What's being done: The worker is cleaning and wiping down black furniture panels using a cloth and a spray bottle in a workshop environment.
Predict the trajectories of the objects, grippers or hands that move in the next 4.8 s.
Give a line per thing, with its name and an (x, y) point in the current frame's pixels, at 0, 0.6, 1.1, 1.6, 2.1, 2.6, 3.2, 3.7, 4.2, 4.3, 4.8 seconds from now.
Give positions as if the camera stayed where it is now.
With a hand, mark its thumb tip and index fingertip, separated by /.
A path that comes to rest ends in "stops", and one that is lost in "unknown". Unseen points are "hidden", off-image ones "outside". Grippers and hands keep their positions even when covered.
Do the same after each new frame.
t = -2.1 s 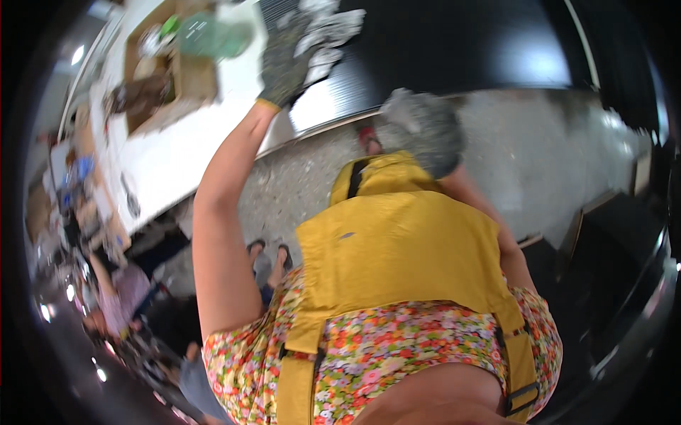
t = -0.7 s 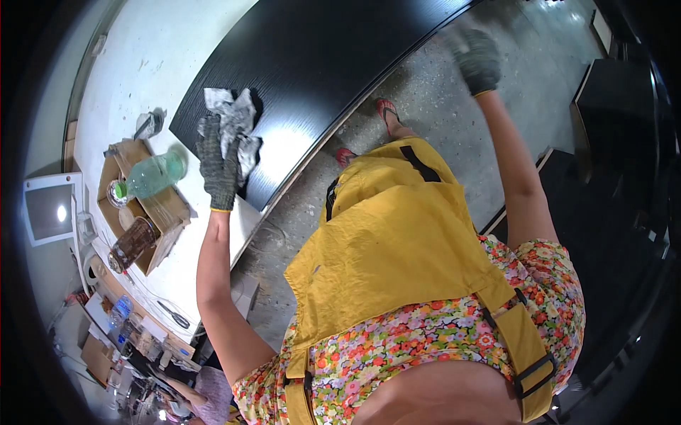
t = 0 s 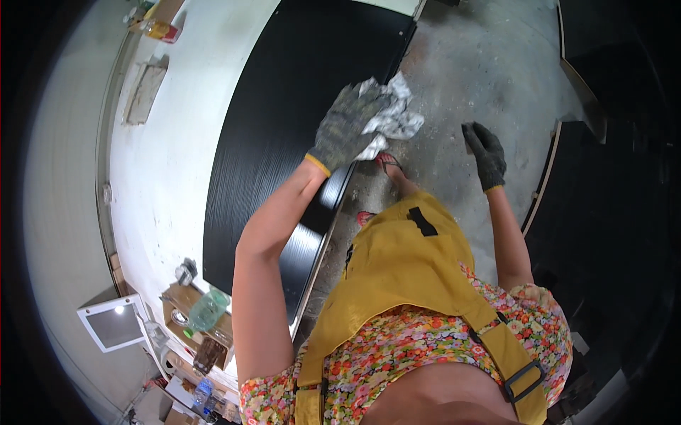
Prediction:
crumpled gray-white cloth: (390, 115) (412, 65) (321, 257) (287, 332) (332, 212) (217, 260) (270, 295) (213, 268) (204, 257) (210, 230) (243, 99)
small black-and-white sanding pad: (468, 138) (489, 151) (304, 136) (302, 136) (303, 141) (300, 146) (306, 146) (300, 158) (295, 172) (299, 167) (301, 183)
left hand: (378, 132)/(387, 98) (404, 77)/(411, 46) (313, 269)/(316, 252) (286, 337)/(273, 328) (336, 223)/(323, 202) (221, 264)/(207, 265) (278, 304)/(259, 303) (216, 280)/(204, 280) (200, 256)/(191, 254) (205, 235)/(198, 233) (241, 102)/(224, 98)
right hand: (467, 134)/(473, 128) (490, 144)/(494, 139) (298, 135)/(293, 120) (296, 133)/(293, 118) (297, 137)/(296, 122) (294, 142)/(291, 129) (301, 142)/(296, 127) (296, 154)/(287, 140) (301, 173)/(295, 153) (303, 175)/(297, 152) (295, 189)/(284, 174)

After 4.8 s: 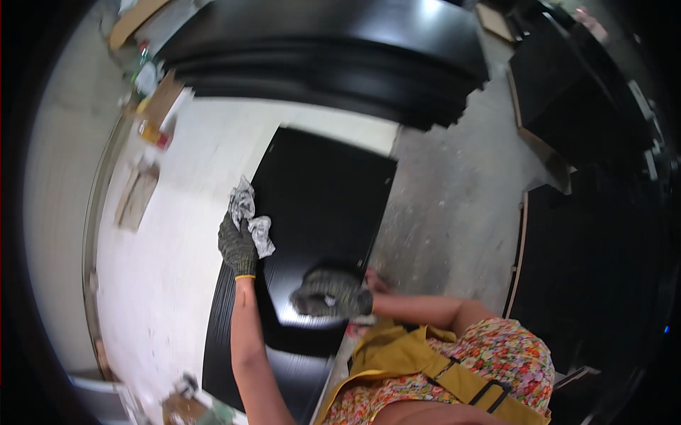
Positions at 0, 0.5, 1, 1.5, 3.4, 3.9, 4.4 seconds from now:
crumpled gray-white cloth: (249, 215) (338, 150) (290, 133) (311, 138) (260, 403) (273, 385) (301, 359)
small black-and-white sanding pad: (317, 301) (318, 316) (319, 319) (318, 318) (361, 260) (337, 313) (359, 202)
left hand: (247, 218)/(230, 211) (321, 154)/(319, 129) (279, 139)/(269, 128) (299, 143)/(291, 123) (272, 417)/(254, 414) (289, 388)/(262, 386) (310, 370)/(287, 368)
right hand: (312, 307)/(300, 292) (314, 329)/(302, 314) (320, 329)/(304, 314) (316, 330)/(300, 315) (375, 253)/(352, 246) (341, 322)/(330, 304) (363, 201)/(352, 187)

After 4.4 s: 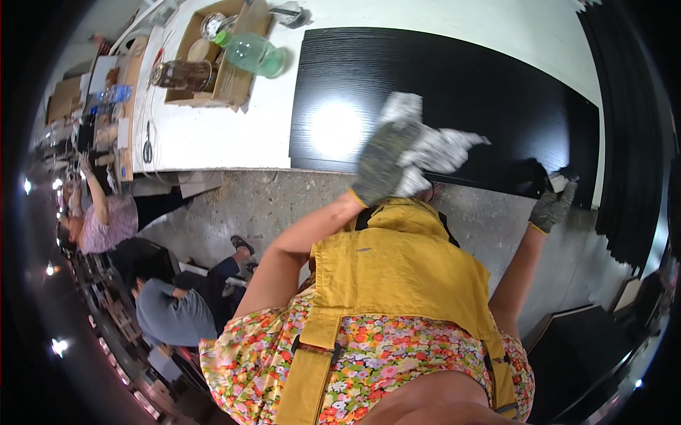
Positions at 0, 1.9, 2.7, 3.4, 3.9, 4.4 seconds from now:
crumpled gray-white cloth: (429, 143) (236, 87) (242, 82) (174, 78) (255, 97) (587, 191)
small black-and-white sanding pad: (561, 180) (608, 221) (644, 196) (656, 247) (656, 241) (657, 249)
black curved-edge furniture panel: (442, 106) (443, 110) (462, 82) (462, 104) (452, 120) (476, 102)
left hand: (407, 155)/(412, 129) (240, 88)/(244, 76) (236, 69)/(233, 52) (164, 100)/(157, 79) (214, 129)/(214, 85) (553, 165)/(601, 166)
right hand: (565, 184)/(570, 172) (620, 230)/(618, 222) (652, 211)/(652, 201) (653, 229)/(656, 232) (649, 220)/(655, 224) (661, 268)/(666, 250)

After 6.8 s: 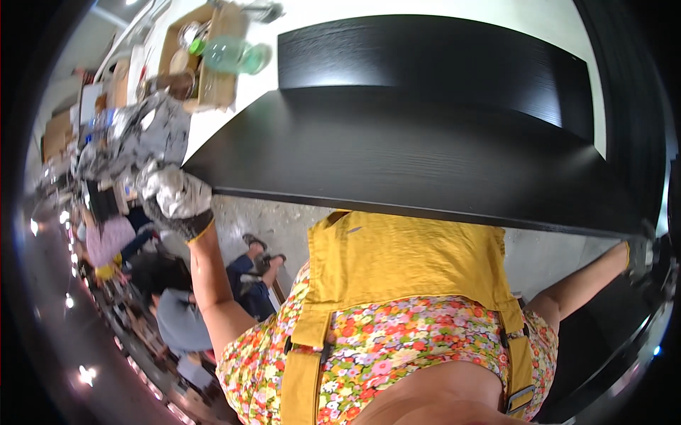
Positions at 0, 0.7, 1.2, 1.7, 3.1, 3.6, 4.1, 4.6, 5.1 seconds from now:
crumpled gray-white cloth: (147, 149) (251, 150) (450, 60) (360, 72) (437, 133) (238, 173) (349, 84) (350, 85) (470, 103)
small black-and-white sanding pad: (646, 246) (616, 189) (600, 139) (602, 145) (593, 184) (510, 118) (416, 90) (256, 116) (244, 119)
black curved-edge furniture panel: (410, 159) (437, 102) (449, 112) (440, 108) (418, 95) stops
left hand: (150, 194)/(147, 186) (241, 157)/(239, 147) (439, 71)/(441, 45) (351, 88)/(348, 69) (423, 152)/(424, 119) (237, 180)/(226, 170) (387, 134)/(346, 80) (277, 123)/(250, 112) (250, 102)/(203, 104)
right hand: (656, 237)/(656, 225) (620, 182)/(622, 177) (609, 140)/(609, 138) (610, 141)/(608, 135) (606, 189)/(606, 177) (534, 112)/(514, 92) (433, 89)/(411, 74) (351, 109)/(346, 73) (497, 94)/(471, 77)

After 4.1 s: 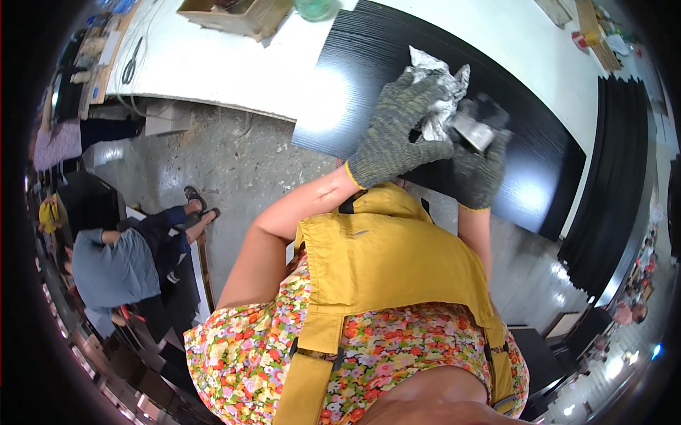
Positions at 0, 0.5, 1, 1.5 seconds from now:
crumpled gray-white cloth: (438, 90) (433, 90) (505, 153) (480, 133)
small black-and-white sanding pad: (479, 124) (313, 63) (281, 59) (281, 59)
green plastic bottle: (316, 7) (316, 7) (316, 7) outside
left hand: (444, 147)/(440, 86) (331, 82)/(303, 55) (306, 46)/(254, 20) outside
right hand: (494, 131)/(479, 109) (421, 110)/(436, 78) (530, 157)/(514, 135) (474, 142)/(492, 123)

